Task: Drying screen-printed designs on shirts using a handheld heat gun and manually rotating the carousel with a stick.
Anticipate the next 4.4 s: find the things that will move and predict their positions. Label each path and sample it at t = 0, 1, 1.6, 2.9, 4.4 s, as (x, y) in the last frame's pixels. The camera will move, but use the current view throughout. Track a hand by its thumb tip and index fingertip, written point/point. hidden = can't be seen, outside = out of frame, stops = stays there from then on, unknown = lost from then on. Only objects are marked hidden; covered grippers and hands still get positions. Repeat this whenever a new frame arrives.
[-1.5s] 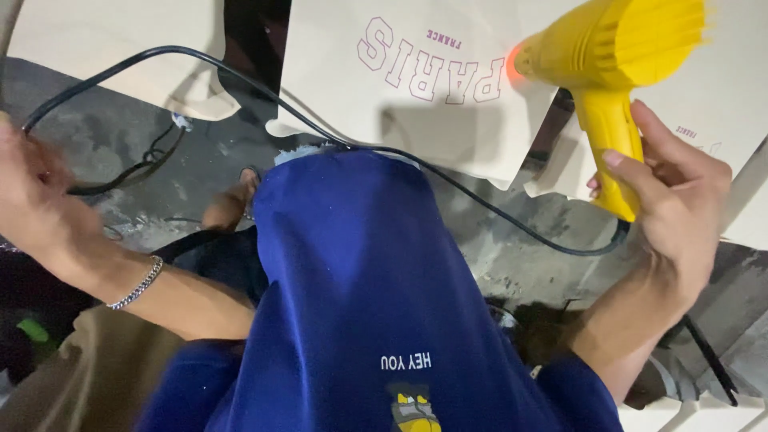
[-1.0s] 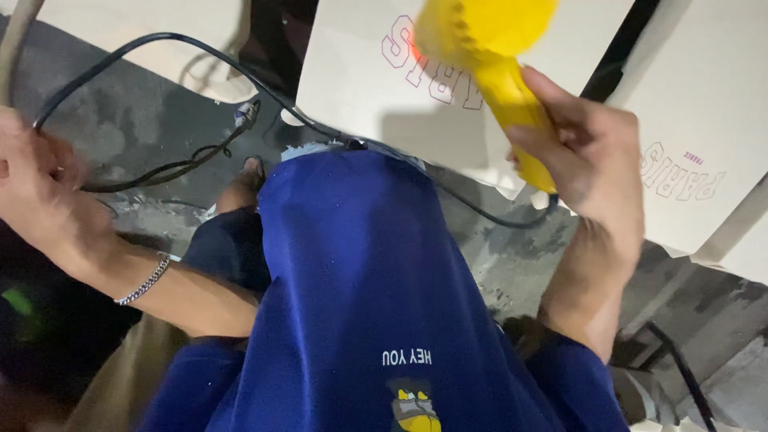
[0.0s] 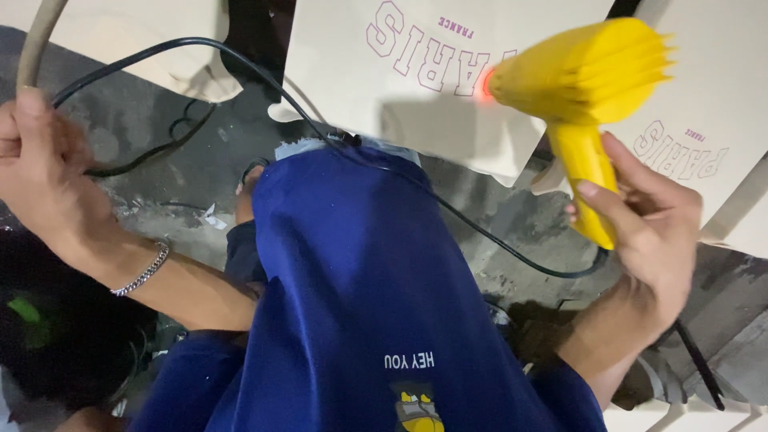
yellow heat gun: (576, 96) (544, 91) (579, 56) outside outside
beige and black power cables: (36, 98) (28, 111) outside outside outside
left hand: (30, 94)/(53, 155) (24, 106)/(45, 163) outside/(12, 151) outside outside
right hand: (578, 192)/(606, 138) (558, 189)/(577, 130) (579, 160)/(614, 99) outside outside

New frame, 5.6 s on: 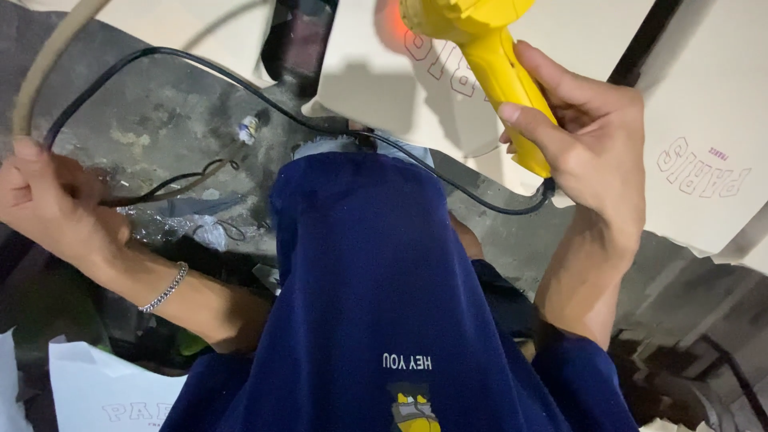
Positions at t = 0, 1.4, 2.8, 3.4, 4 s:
yellow heat gun: (485, 36) (482, 59) (483, 75) (639, 112) (432, 8)
beige and black power cables: (31, 144) (52, 157) (53, 175) (68, 144) outside
left hand: (29, 142)/(72, 198) (48, 157)/(82, 208) (51, 176)/(94, 221) (65, 144)/(87, 195) outside
right hand: (501, 110)/(521, 46) (506, 143)/(521, 84) (506, 153)/(522, 98) (638, 176)/(672, 140) (453, 122)/(475, 55)

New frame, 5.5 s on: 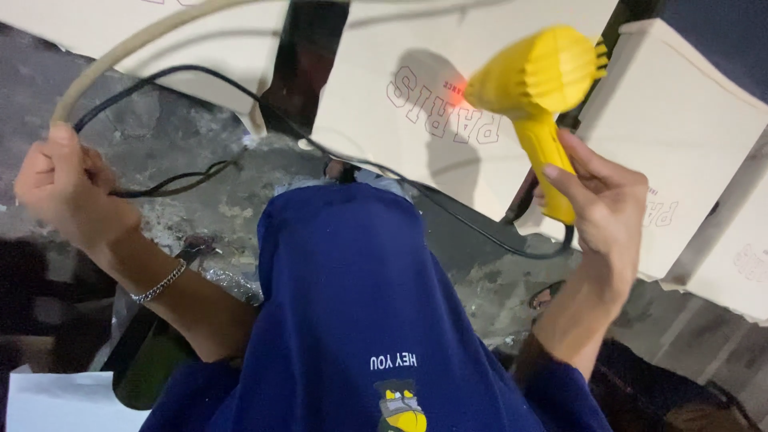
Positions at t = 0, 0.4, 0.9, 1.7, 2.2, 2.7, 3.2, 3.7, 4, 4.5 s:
yellow heat gun: (536, 96) (461, 55) (502, 106) (506, 113) (463, 96) (578, 150) (460, 104) (513, 125) (572, 150) (458, 101)
beige and black power cables: (66, 126) (74, 123) (102, 97) (108, 75) (89, 116) (116, 93) (86, 101) (96, 107) (109, 89) (89, 106)
left hand: (64, 128)/(90, 175) (74, 130)/(97, 175) (100, 102)/(113, 159) (105, 75)/(114, 140) (86, 120)/(104, 168) (112, 95)/(124, 148) (79, 106)/(106, 153) (91, 110)/(114, 158) (103, 92)/(123, 137) (85, 110)/(108, 160)
right hand: (546, 170)/(566, 130) (479, 129)/(495, 85) (511, 172)/(528, 136) (513, 177)/(530, 142) (479, 167)/(490, 129) (573, 213)/(593, 185) (473, 175)/(486, 139) (519, 193)/(536, 159) (566, 212)/(587, 188) (471, 170)/(482, 135)

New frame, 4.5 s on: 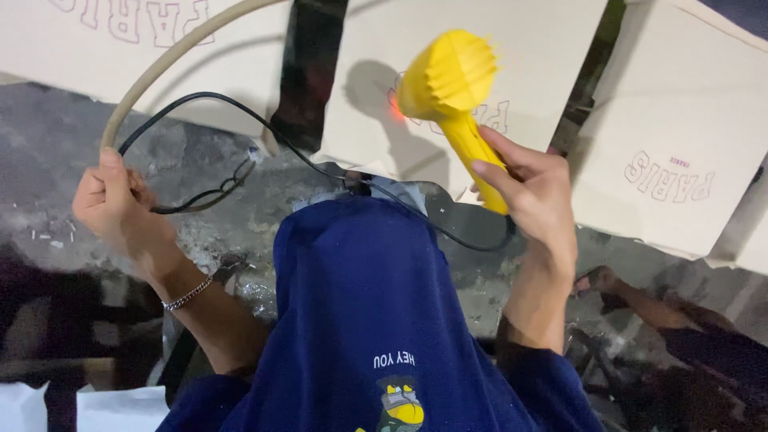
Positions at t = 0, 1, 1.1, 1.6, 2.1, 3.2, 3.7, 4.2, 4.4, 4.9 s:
yellow heat gun: (452, 96) (585, 111) (585, 108) (392, 84) outside outside outside outside (268, 9) outside
beige and black power cables: (112, 149) (111, 128) (102, 131) outside outside outside outside outside outside outside
left hand: (109, 153)/(134, 195) (106, 134)/(128, 174) (97, 136)/(120, 176) outside/(4, 190) outside outside outside outside outside outside
right hand: (474, 163)/(482, 127) (587, 179)/(606, 146) (592, 182)/(616, 154) (393, 175)/(421, 112) (255, 82)/(285, 14) (201, 102)/(241, 40) (136, 64)/outside (224, 80)/(275, 25) (259, 114)/(315, 57) (121, 58)/outside

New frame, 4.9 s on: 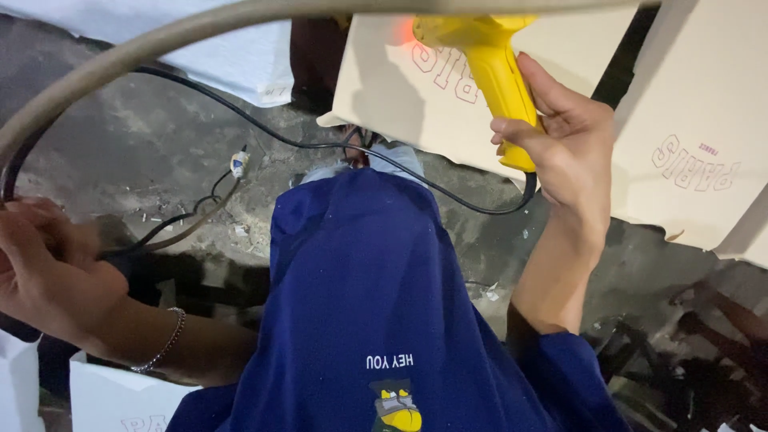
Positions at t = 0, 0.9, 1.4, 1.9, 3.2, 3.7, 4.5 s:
yellow heat gun: (486, 46) (618, 109) (482, 63) (605, 99) (547, 106) (613, 96) outside
beige and black power cables: (7, 186) (16, 158) (7, 181) (14, 156) (16, 156) (11, 105) outside
left hand: (7, 209)/(54, 229) (12, 171)/(53, 200) (8, 197)/(54, 222) (16, 166)/(56, 203) (25, 173)/(49, 210) (8, 171)/(21, 193) outside
right hand: (493, 123)/(522, 55) (599, 198)/(636, 149) (492, 144)/(515, 84) (590, 184)/(627, 136) (544, 195)/(573, 144) (596, 171)/(635, 123) (236, 17)/outside

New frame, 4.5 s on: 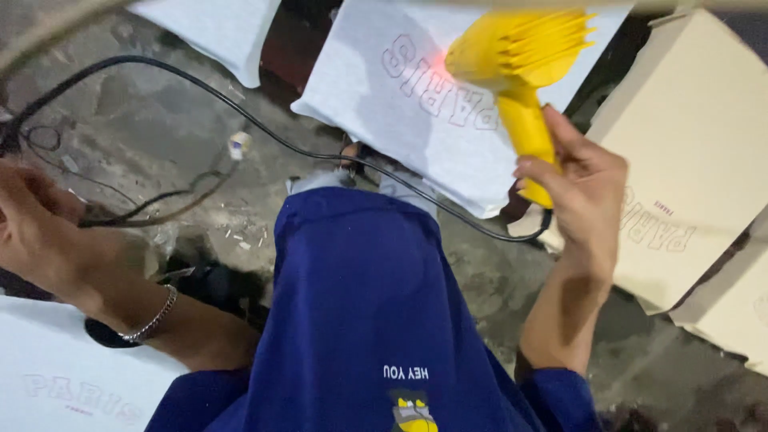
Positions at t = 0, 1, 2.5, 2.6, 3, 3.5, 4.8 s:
yellow heat gun: (518, 70) (547, 69) (558, 109) (527, 97) (461, 46) (589, 124) (583, 139)
beige and black power cables: (10, 144) (1, 107) hidden (28, 98) (4, 106) (35, 77) (35, 82)
left hand: (3, 167)/(44, 207) (35, 179)/(12, 134) unknown
right hand: (517, 163)/(546, 114) (542, 163)/(572, 116) (548, 199)/(565, 163) (517, 185)/(555, 140) (468, 139)/(492, 75) (573, 205)/(610, 166) (568, 216)/(609, 180)

